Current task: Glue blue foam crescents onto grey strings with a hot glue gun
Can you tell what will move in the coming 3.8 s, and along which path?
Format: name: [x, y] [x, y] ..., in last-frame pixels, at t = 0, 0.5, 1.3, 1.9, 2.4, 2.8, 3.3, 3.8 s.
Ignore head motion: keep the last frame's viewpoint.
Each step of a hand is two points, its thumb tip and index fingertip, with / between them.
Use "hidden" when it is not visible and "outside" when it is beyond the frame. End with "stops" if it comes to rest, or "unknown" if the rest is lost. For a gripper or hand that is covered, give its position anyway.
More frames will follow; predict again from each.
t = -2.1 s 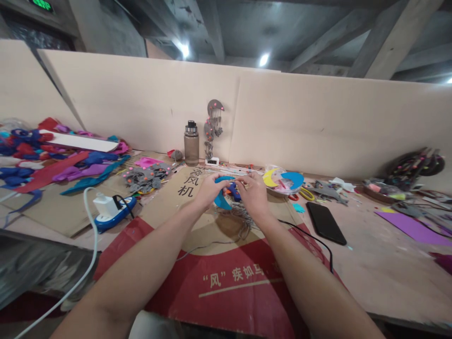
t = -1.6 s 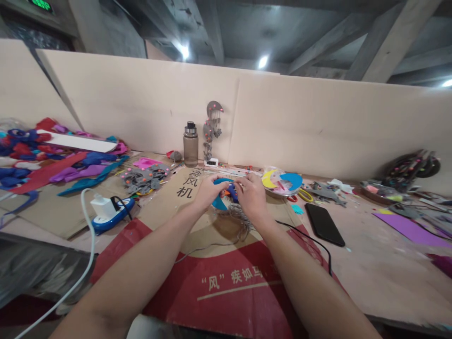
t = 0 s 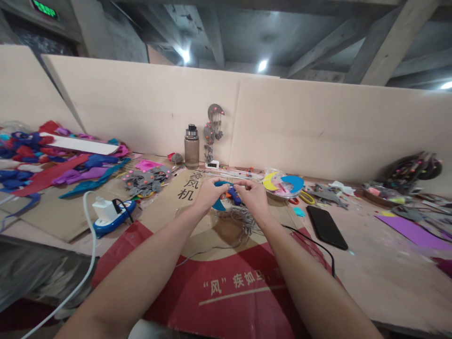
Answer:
blue foam crescent: [218, 202] [218, 202] [220, 202] [215, 177] [210, 169] [217, 182] [213, 180] [211, 177]
dark blue hot glue gun: [234, 195] [234, 195] [234, 195] [234, 195] [231, 191] [230, 190] [254, 169] [244, 174]
left hand: [231, 186]/[230, 186] [229, 186]/[227, 187] [230, 189]/[229, 188] [220, 179]/[223, 177] [219, 180]/[223, 179] [217, 182]/[220, 182] [214, 182]/[217, 182] [211, 179]/[214, 179]
right hand: [236, 186]/[234, 186] [233, 187]/[231, 185] [234, 187]/[233, 186] [240, 181]/[236, 187] [235, 193]/[239, 198] [229, 197]/[230, 196] [248, 178]/[250, 175] [241, 186]/[241, 181]

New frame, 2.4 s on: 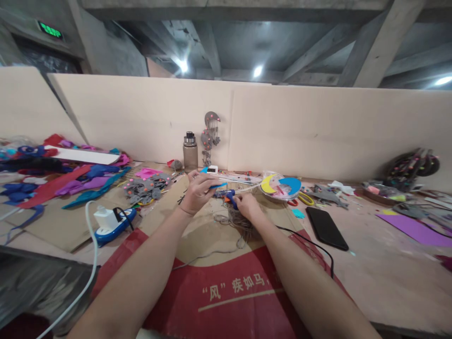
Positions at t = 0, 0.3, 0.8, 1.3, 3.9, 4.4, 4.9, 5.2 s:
blue foam crescent: [208, 175] [215, 187] [211, 186] [209, 182] stops
dark blue hot glue gun: [230, 196] [228, 195] [250, 173] [240, 179] stops
left hand: [217, 185]/[220, 184] [215, 188]/[218, 187] [212, 187]/[215, 187] [209, 184]/[212, 184] stops
right hand: [234, 198]/[238, 202] [228, 202]/[229, 201] [245, 182]/[247, 179] [238, 191]/[238, 186] stops

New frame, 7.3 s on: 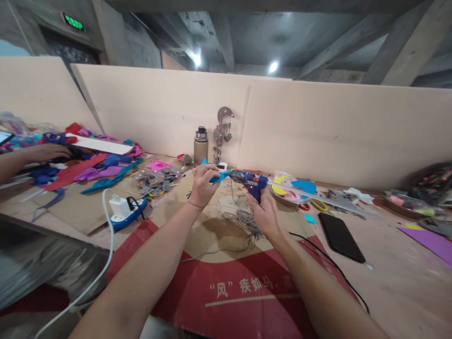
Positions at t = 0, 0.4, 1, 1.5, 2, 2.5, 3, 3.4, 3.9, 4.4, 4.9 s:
blue foam crescent: [219, 177] [217, 175] [222, 188] stops
left hand: [220, 176]/[219, 179] [219, 175]/[217, 176] [225, 177]/[223, 177] [229, 177]/[226, 179] stops

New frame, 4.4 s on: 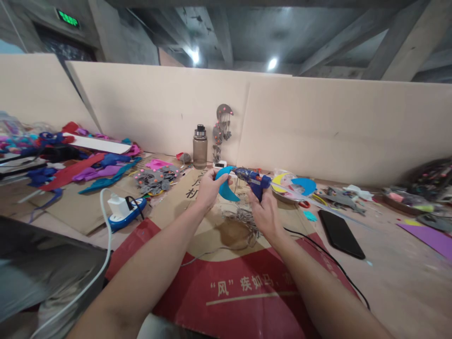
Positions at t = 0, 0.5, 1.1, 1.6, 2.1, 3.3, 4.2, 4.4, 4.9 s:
blue foam crescent: [224, 186] [224, 187] [225, 188] [224, 186] [223, 186] [218, 189] [227, 198] [227, 202] [228, 198]
dark blue hot glue gun: [256, 180] [255, 180] [255, 181] [255, 180] [264, 179] hidden [248, 193] stops
tangled grey string: [246, 217] [246, 217] [246, 217] [246, 217] [246, 217] [248, 216] [253, 213] stops
left hand: [229, 174]/[225, 175] [231, 175]/[226, 176] [231, 177]/[227, 178] [229, 173]/[224, 174] [230, 175]/[224, 175] [228, 177]/[223, 175] [239, 188]/[235, 187] [243, 191]/[237, 190] [243, 184]/[235, 185]
right hand: [251, 190]/[252, 183] [251, 190]/[251, 184] [251, 190]/[252, 184] [251, 191]/[251, 182] [257, 187]/[256, 185] [242, 176]/[234, 181] [257, 185]/[255, 186] [259, 184]/[257, 186] [249, 192]/[246, 193]

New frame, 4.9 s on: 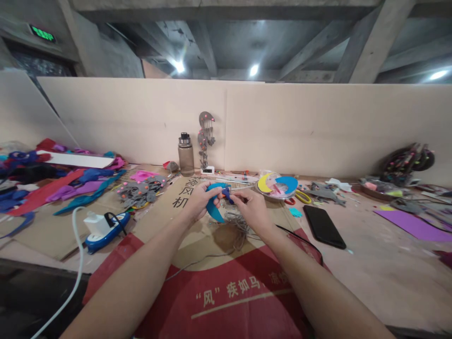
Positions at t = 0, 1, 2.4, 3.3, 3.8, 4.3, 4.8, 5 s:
blue foam crescent: [211, 203] [215, 211] stops
left hand: [224, 189]/[217, 190] [231, 198]/[226, 198] [231, 197]/[225, 199] [227, 192]/[223, 196] [228, 193]/[223, 196] [226, 196]/[223, 197] [227, 194]/[221, 190] [227, 194]/[222, 195]
right hand: [232, 196]/[229, 197] [239, 190]/[237, 191] [239, 190]/[239, 193] [231, 199]/[227, 204] [233, 201]/[230, 202] stops

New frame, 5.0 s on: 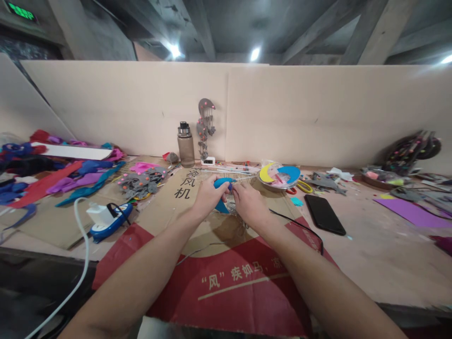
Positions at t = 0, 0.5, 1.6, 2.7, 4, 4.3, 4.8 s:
blue foam crescent: [220, 201] [221, 189] [222, 202] [222, 204] [219, 200] [221, 194] [223, 204]
left hand: [230, 184]/[225, 185] [230, 189]/[227, 190] [232, 186]/[227, 188] [237, 193]/[233, 192] [230, 182]/[225, 185] [231, 185]/[227, 188] [237, 190]/[235, 191]
right hand: [234, 190]/[232, 192] [240, 185]/[239, 186] [232, 188]/[231, 197] [241, 181]/[240, 186] [234, 189]/[229, 192] [236, 189]/[234, 193] [244, 180]/[246, 187]

